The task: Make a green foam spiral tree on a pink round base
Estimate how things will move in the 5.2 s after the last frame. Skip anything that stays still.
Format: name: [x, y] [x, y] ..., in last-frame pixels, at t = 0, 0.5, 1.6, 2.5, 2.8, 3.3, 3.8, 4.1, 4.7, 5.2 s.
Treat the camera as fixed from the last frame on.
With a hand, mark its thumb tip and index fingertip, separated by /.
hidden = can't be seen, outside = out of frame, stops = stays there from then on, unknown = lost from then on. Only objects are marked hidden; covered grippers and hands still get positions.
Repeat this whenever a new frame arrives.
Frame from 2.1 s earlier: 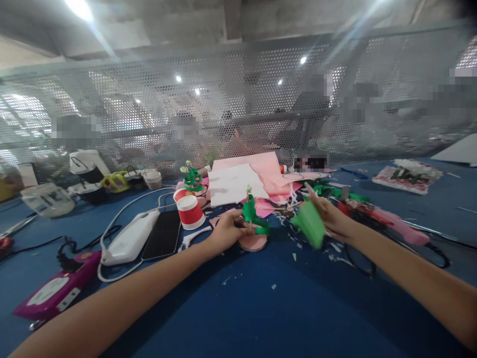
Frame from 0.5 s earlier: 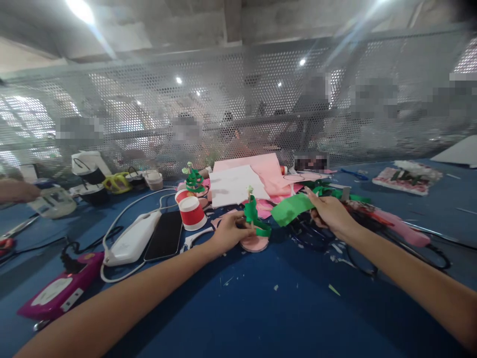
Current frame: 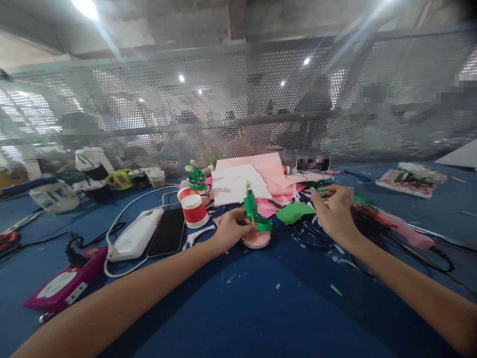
green spiral tree on pink round base: [253, 219] [243, 208] [248, 212] stops
left hand: [258, 228]/[255, 221] [253, 217]/[245, 209] [254, 220]/[249, 210] stops
right hand: [312, 191]/[324, 192] [277, 207]/[270, 211] [273, 204]/[250, 209] [276, 203]/[249, 211] [277, 203]/[250, 210] [277, 203]/[250, 211] [276, 203]/[250, 210] [276, 203]/[250, 210] [275, 203]/[251, 210] [268, 207]/[249, 210]

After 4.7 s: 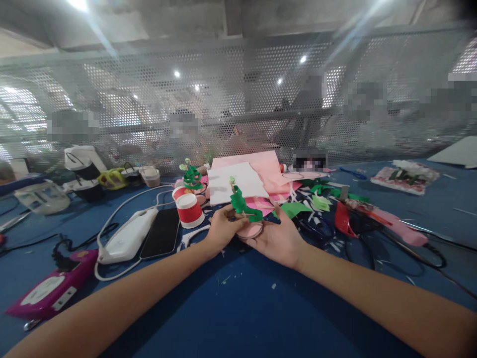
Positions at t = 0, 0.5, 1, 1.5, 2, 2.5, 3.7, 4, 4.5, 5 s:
green spiral tree on pink round base: [244, 211] [244, 210] [245, 209] [245, 209] [247, 208] [249, 207] [272, 187] [260, 196] [256, 200] [257, 200]
left hand: [249, 221]/[248, 215] [249, 220]/[246, 212] [250, 220]/[245, 210] [250, 220]/[245, 209] [252, 221]/[243, 207] [250, 220]/[242, 204] [245, 213]/[242, 211] [256, 226]/[242, 197] [261, 231]/[252, 201] [260, 230]/[251, 204]
right hand: [271, 202]/[246, 210] [264, 206]/[244, 209] [261, 209]/[245, 209] [260, 211]/[248, 209] [259, 211]/[246, 209] [256, 213]/[245, 206] [277, 199]/[268, 190] [266, 208]/[258, 197] [260, 212]/[253, 203] [262, 211]/[262, 217]

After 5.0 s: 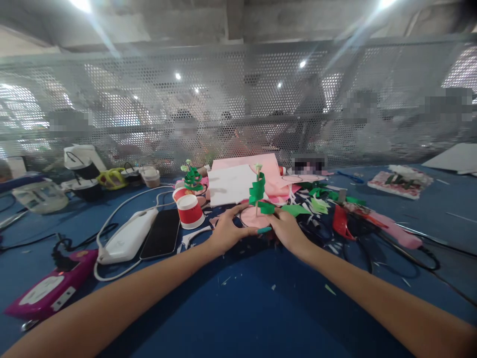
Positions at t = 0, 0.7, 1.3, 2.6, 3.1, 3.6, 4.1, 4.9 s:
green spiral tree on pink round base: [257, 202] [256, 201] [252, 197] [248, 197] [253, 197] [261, 202] [259, 201] [251, 200]
left hand: [260, 231]/[252, 206] [260, 229]/[253, 206] [256, 224]/[248, 204] [254, 223]/[246, 204] [256, 225]/[248, 203] [261, 231]/[253, 203] stops

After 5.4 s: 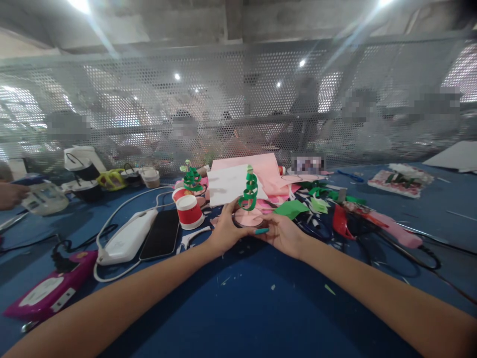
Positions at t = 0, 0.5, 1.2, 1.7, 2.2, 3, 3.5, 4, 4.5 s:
green spiral tree on pink round base: [250, 200] [250, 199] [253, 201] [256, 204] [257, 205] [253, 202] [259, 211] [251, 210] [245, 213]
left hand: [258, 230]/[243, 198] [259, 228]/[247, 198] [260, 233]/[249, 200] [261, 235]/[252, 202] [262, 240]/[254, 205] [260, 235]/[252, 206] [258, 228]/[246, 191] [255, 220]/[247, 194] [255, 215]/[248, 192]
right hand: [259, 219]/[257, 216] [262, 216]/[257, 213] [262, 218]/[259, 216] [264, 218]/[261, 219] [268, 216]/[259, 216] [265, 217]/[255, 214] [263, 219]/[249, 216] [259, 222]/[242, 220] [255, 225]/[242, 221]

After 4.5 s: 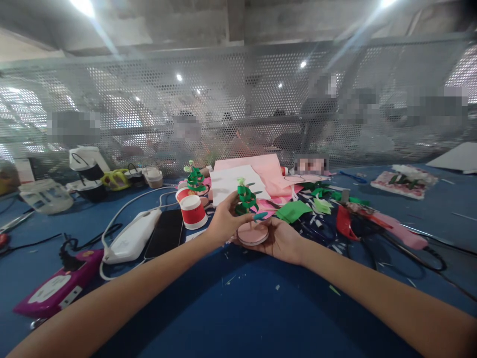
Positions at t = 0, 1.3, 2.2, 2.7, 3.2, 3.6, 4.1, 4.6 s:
left hand: [260, 215]/[252, 192] [256, 210]/[249, 196] [257, 211]/[251, 198] [259, 216]/[251, 202] [263, 224]/[254, 200] [242, 200]/[246, 188] [259, 226]/[257, 203] [260, 222]/[258, 206]

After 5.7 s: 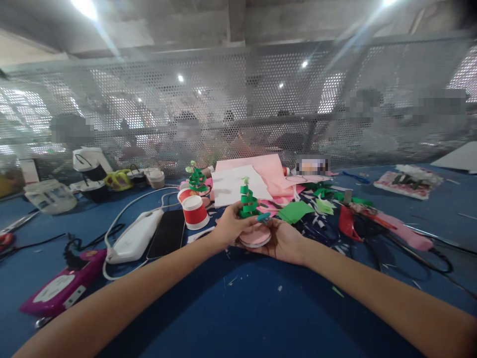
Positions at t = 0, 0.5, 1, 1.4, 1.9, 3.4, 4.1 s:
left hand: [265, 216]/[258, 206] [264, 219]/[258, 203] [257, 209]/[254, 196] [256, 207]/[251, 197] [256, 205]/[252, 192] [248, 195]/[243, 184] [249, 194]/[247, 187]

